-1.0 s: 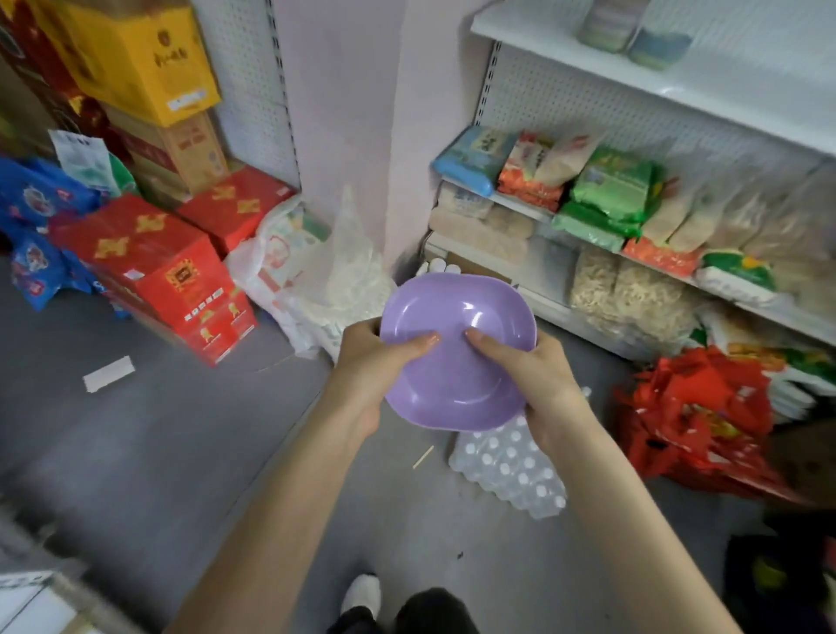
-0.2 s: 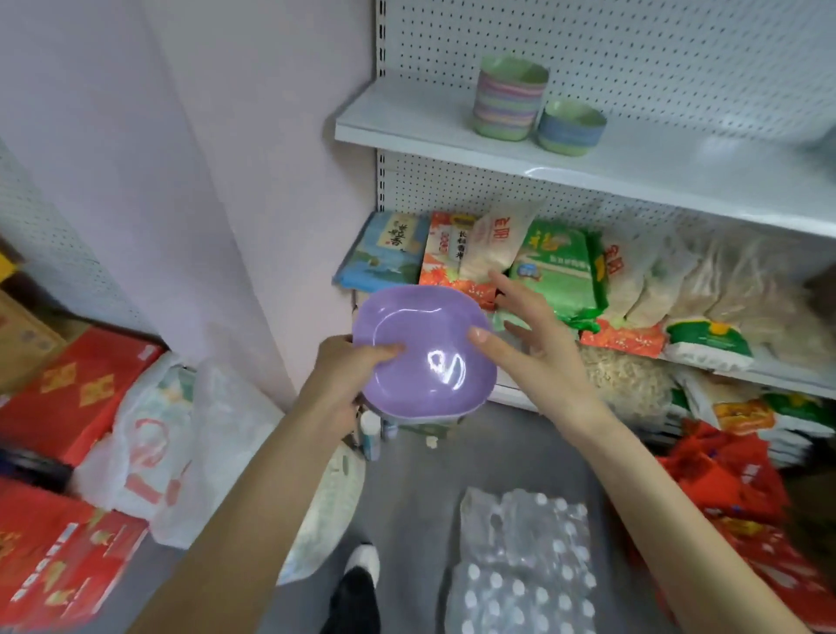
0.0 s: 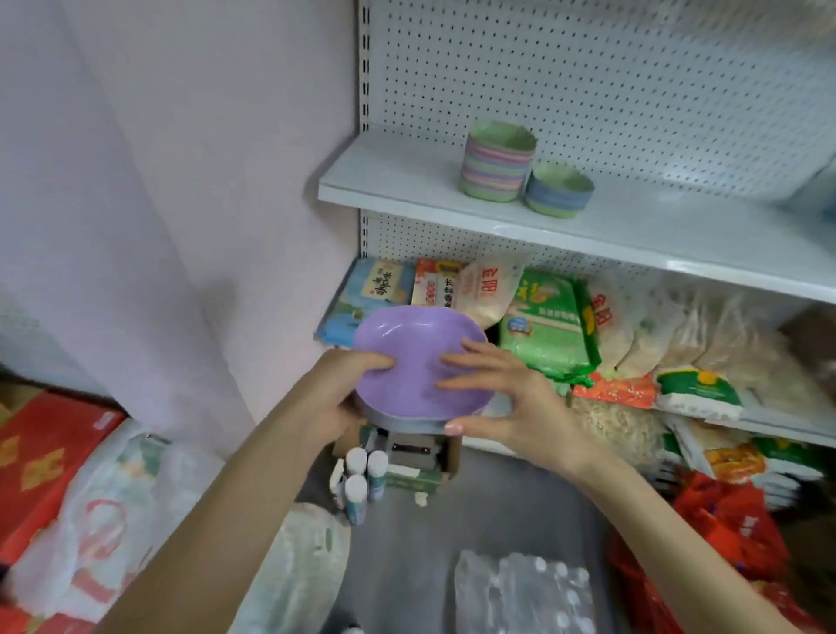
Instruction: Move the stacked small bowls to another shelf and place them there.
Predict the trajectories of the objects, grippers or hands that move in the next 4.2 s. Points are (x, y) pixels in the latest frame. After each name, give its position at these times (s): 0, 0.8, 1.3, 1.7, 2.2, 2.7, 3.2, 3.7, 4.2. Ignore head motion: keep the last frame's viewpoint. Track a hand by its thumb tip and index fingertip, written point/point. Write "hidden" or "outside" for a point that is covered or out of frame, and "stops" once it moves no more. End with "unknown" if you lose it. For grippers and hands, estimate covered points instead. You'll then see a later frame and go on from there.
stack of small bowls with purple top: (419, 366) (572, 164) (597, 139) (575, 156) (572, 162) stops
tall multicolored bowl stack with green top: (496, 161) (496, 161) (496, 161) (496, 161) (500, 152) (500, 152) (507, 155) (509, 149) (515, 148)
left hand: (395, 363)/(402, 356) (556, 156)/(555, 160) (562, 111)/(556, 106) (500, 105)/(473, 99) (492, 136)/(490, 142) (480, 150)/(482, 149) (489, 149)/(486, 156) (496, 142)/(486, 140) (521, 124)/(513, 99)
right hand: (440, 433)/(430, 380) (582, 189)/(576, 177) (601, 157)/(597, 153) (578, 177)/(572, 169) (565, 185)/(557, 169) (565, 186)/(556, 172) (566, 186)/(556, 172) (561, 192)/(552, 164) (564, 190)/(554, 165)

